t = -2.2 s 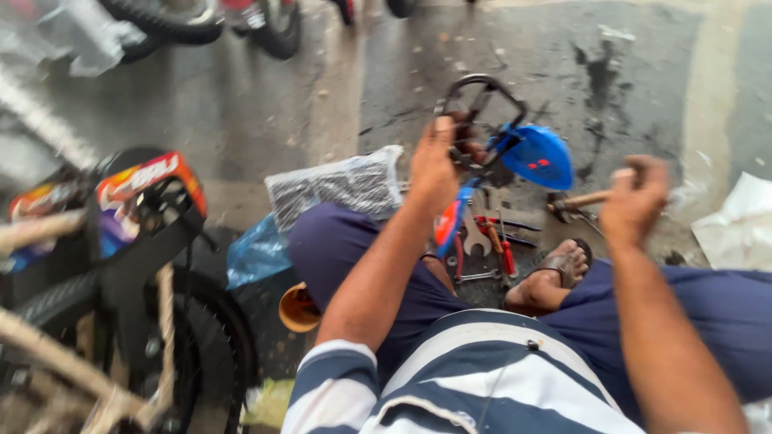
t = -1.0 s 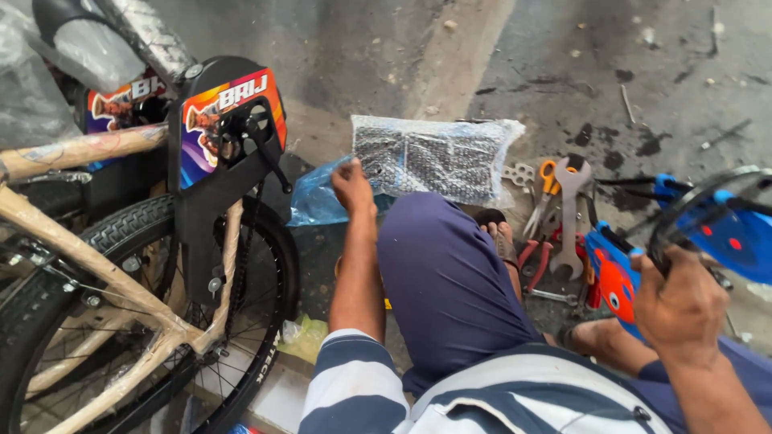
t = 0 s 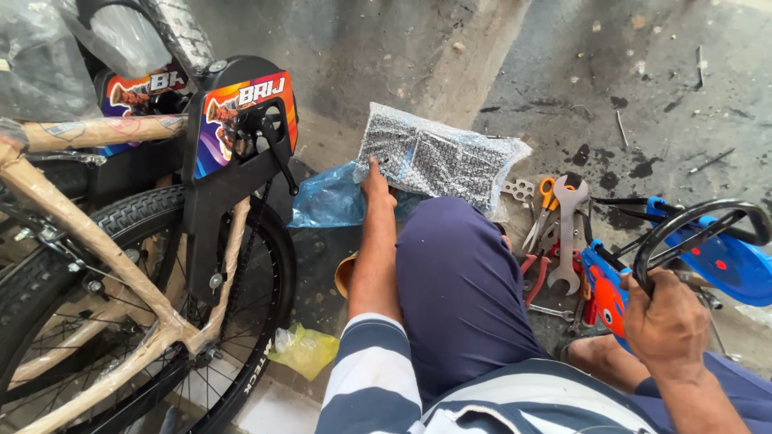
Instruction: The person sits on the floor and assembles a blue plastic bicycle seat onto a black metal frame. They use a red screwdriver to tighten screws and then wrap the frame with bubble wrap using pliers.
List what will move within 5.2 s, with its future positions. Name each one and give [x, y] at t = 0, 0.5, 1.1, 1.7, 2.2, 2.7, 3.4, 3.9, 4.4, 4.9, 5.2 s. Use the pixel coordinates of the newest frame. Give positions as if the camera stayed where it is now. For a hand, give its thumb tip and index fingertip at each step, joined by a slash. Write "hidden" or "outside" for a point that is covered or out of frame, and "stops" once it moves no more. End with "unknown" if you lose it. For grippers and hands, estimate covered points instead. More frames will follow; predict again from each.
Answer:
black metal seat frame with blue side panels: [682, 253] [676, 257] [625, 301] [603, 327] [622, 346] [622, 346] [622, 346] [628, 326] [658, 303] [668, 283] [672, 282]
bubble-wrapped seat pad: [439, 159] [442, 130] [724, 186] outside outside outside outside outside outside outside outside
left hand: [373, 152]/[378, 166] [382, 124]/[384, 114] [589, 144]/[572, 107] [627, 222]/[602, 189] [653, 253]/[625, 215] [655, 254]/[626, 215] [650, 250]/[619, 211] [639, 228]/[607, 202] [654, 230]/[618, 186] [652, 226]/[633, 202] [644, 191]/[614, 162]
right hand: [634, 279]/[641, 280] [625, 280]/[642, 276] [561, 336]/[574, 328] [539, 386]/[525, 346] [746, 264]/[769, 261] [737, 255]/[752, 254] [751, 275]/[761, 270] [581, 358]/[589, 334] [712, 297]/[691, 298] [760, 264]/[719, 272] [759, 266]/[719, 274]

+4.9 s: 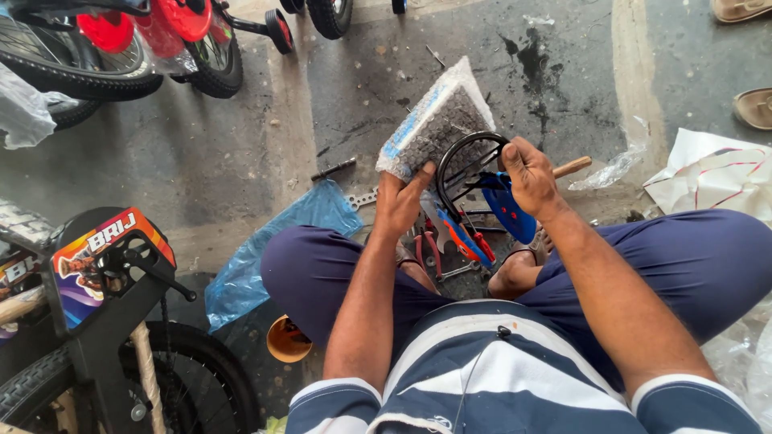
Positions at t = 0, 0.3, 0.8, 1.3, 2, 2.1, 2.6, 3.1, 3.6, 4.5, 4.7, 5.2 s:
black metal seat frame with blue side panels: [480, 195] [480, 193] [478, 195] [446, 187] [456, 176] [454, 175] [453, 176] [457, 173] [460, 167] [462, 172] [459, 174] [454, 172]
bubble-wrapped seat pad: [439, 133] [435, 121] [408, 119] [396, 125] [418, 130] [417, 132] [419, 136] [425, 134] [426, 132] [420, 141] [417, 141] [414, 134]
left hand: [431, 164]/[425, 155] [409, 146]/[398, 137] [380, 134]/[369, 135] [360, 135]/[353, 141] [393, 145]/[381, 140] [393, 148]/[382, 141] [399, 154]/[395, 151] [412, 162]/[401, 156] [416, 165]/[400, 162] [421, 178]/[393, 158] [416, 176]/[394, 156] [412, 171]/[398, 151]
right hand: [508, 150]/[508, 169] [505, 152]/[507, 170] [498, 151]/[500, 169] [461, 135]/[475, 151] [468, 123]/[477, 136] [467, 125]/[480, 139] [461, 129]/[482, 142] [468, 126]/[483, 138] [479, 113]/[472, 111] [465, 117]/[454, 125] [461, 119]/[452, 126] [459, 114]/[448, 125]

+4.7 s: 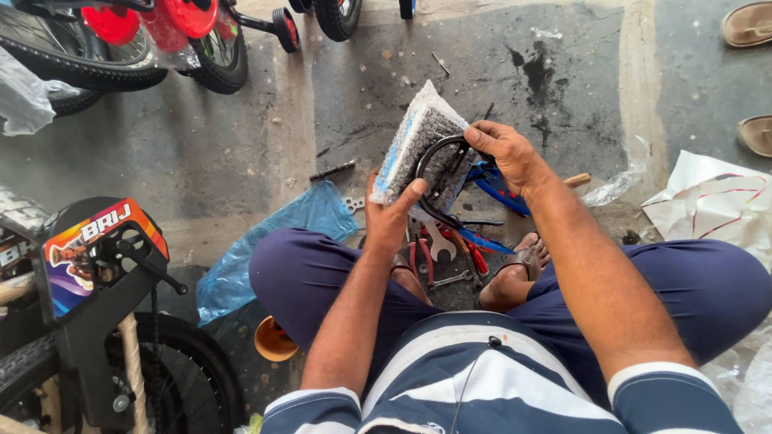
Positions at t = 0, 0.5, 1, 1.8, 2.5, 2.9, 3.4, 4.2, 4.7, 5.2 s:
black metal seat frame with blue side panels: [463, 184] [458, 182] [456, 181] [449, 181] [459, 175] [465, 166] stops
left hand: [420, 183]/[400, 162] [417, 178]/[403, 157] [409, 175]/[391, 161] [430, 165]/[402, 126] [435, 161]/[405, 128] [441, 159]/[407, 125] stops
right hand: [469, 130]/[459, 136] [468, 125]/[455, 135] [468, 120]/[454, 127] [459, 122]/[452, 139] [487, 187]/[479, 174] [447, 195]/[443, 187] [445, 197]/[441, 186] [446, 200]/[449, 193] [446, 201]/[445, 190] [451, 199]/[444, 189]

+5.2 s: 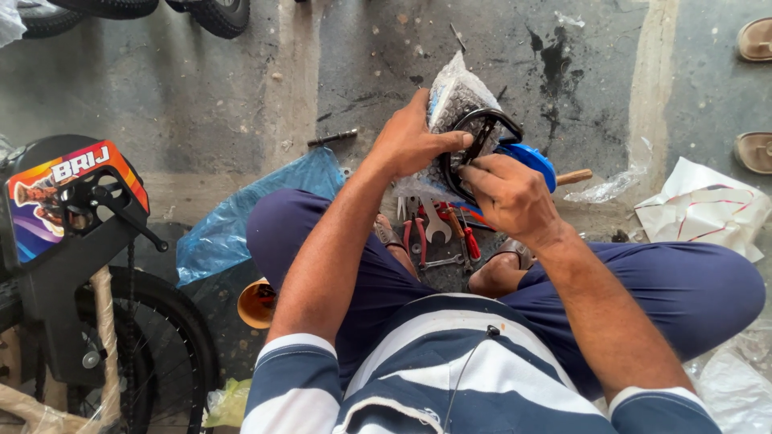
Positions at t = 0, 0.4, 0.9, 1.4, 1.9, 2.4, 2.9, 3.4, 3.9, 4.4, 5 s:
black metal seat frame with blue side panels: [489, 149] [487, 146] [488, 145] [488, 145] [496, 148] [477, 172] [474, 167] [489, 185] [491, 204] [488, 211] [493, 217]
bubble-wrapped seat pad: [458, 116] [458, 115] [459, 118] [459, 111] [464, 113] [448, 124] [447, 121] [450, 152] [448, 183] [446, 182] [453, 181]
left hand: [470, 141]/[434, 98] [469, 141]/[432, 99] [471, 144]/[434, 97] [471, 142]/[433, 97] [468, 145]/[437, 100] [455, 156]/[430, 105] [462, 142]/[436, 104] [454, 144]/[422, 132] [446, 177]/[421, 163] [442, 191]/[414, 180] [462, 180]/[420, 156]
right hand: [472, 181]/[467, 170] [474, 182]/[462, 170] [473, 183]/[468, 173] [479, 180]/[467, 171] [472, 178]/[474, 166] [492, 133]/[477, 117] [489, 125]/[487, 107] [511, 143]/[510, 136] [489, 146]/[497, 155] [477, 163]/[481, 158] [482, 173]/[490, 163]

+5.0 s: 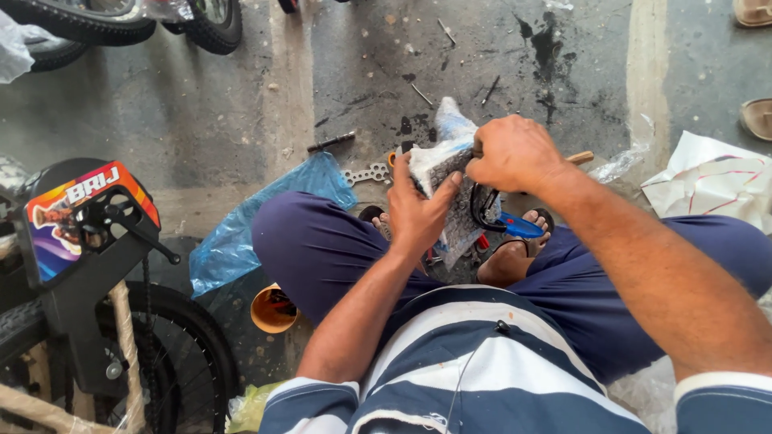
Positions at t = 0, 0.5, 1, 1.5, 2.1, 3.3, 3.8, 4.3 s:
black metal seat frame with blue side panels: [492, 211] [494, 175] [506, 165] [494, 164] [500, 167] [507, 180] [516, 185] [495, 177]
bubble-wrapped seat pad: [449, 178] [437, 176] [457, 159] [444, 159] [445, 159] [462, 163] [473, 166] [454, 160]
red-handled pliers: hidden hidden hidden hidden [583, 235] [553, 156] [563, 161] [547, 108]
left hand: [456, 176]/[415, 156] [437, 159]/[407, 142] [454, 156]/[426, 140] [442, 152]/[413, 137] [446, 133]/[424, 115] [470, 137]/[446, 115] [480, 137]/[447, 119] [465, 135]/[433, 111]
right hand: [477, 168]/[485, 158] [495, 267]/[497, 258] [433, 179]/[426, 174] [434, 213]/[415, 211] [598, 290]/[574, 248] [579, 192]/[582, 158] [606, 195]/[613, 187] [543, 164]/[542, 140]

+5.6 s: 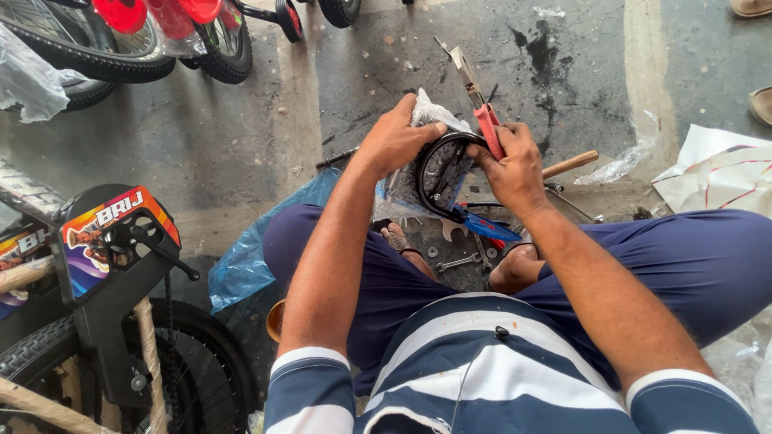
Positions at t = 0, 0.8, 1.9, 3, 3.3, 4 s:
black metal seat frame with blue side panels: [458, 183] [453, 190] [488, 169] [494, 177] [474, 159] [476, 141]
bubble-wrapped seat pad: [426, 157] [423, 163] [453, 152] [460, 157] [428, 141] [425, 128]
red-handled pliers: [479, 106] [465, 113] [550, 150] [557, 160] [524, 261] [448, 272]
small silver screw: [437, 197] [429, 206] [470, 188] hidden hidden [445, 164]
left hand: [442, 127]/[416, 104] [438, 139]/[420, 110] [474, 142]/[438, 99] [476, 150]/[441, 102] [446, 128]/[410, 91] [435, 112]/[409, 83]
right hand: [465, 150]/[481, 132] [459, 162]/[473, 146] [587, 183]/[577, 149] [605, 196]/[581, 174] [565, 282]/[555, 256] [463, 266]/[462, 258]

